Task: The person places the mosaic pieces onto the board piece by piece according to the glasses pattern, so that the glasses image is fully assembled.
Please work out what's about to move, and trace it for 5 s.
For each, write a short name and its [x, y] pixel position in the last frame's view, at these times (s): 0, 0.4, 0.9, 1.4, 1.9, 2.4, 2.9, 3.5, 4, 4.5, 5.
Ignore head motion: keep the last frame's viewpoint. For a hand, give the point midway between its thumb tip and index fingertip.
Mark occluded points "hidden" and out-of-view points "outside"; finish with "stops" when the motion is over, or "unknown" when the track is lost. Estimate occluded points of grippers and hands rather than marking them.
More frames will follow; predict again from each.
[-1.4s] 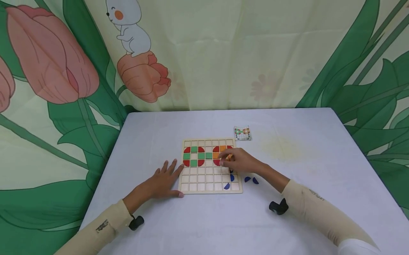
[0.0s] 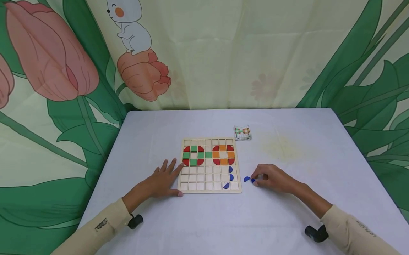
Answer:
blue semicircle mosaic piece: [253, 180] [249, 177] [235, 172] [220, 171] [208, 167] [193, 168] [188, 170] stops
right hand: [255, 184] [251, 181] [236, 176] [221, 174] [209, 169] [195, 171] [188, 172] [188, 171] [208, 166] [245, 173] [247, 179]

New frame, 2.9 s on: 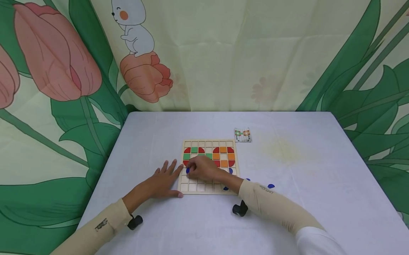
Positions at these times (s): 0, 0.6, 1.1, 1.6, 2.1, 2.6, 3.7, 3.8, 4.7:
blue semicircle mosaic piece: [248, 179] [248, 179] [248, 179] [248, 179] [247, 178] [246, 178] [233, 170] [229, 170] [206, 172]
right hand: [188, 173] [188, 172] [208, 167] [245, 175] [247, 180] [248, 181] [233, 173] [230, 172] [207, 174]

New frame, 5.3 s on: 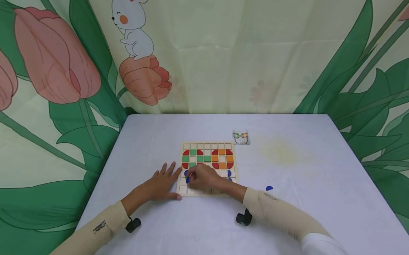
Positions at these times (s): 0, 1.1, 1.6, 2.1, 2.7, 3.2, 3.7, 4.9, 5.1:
blue semicircle mosaic piece: [269, 188] [269, 188] hidden hidden [267, 186] [267, 185] [268, 184] [242, 183] [232, 181]
right hand: [189, 183] [190, 182] [233, 180] [264, 188] [268, 186] [268, 186] [270, 186] [244, 187] [234, 184]

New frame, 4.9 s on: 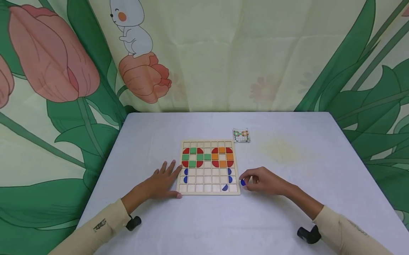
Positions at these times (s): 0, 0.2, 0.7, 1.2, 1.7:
blue semicircle mosaic piece: [243, 182] [232, 180] [208, 179] [193, 187] [191, 187]
right hand: [244, 186] [234, 183] [210, 181] [194, 190] [191, 190]

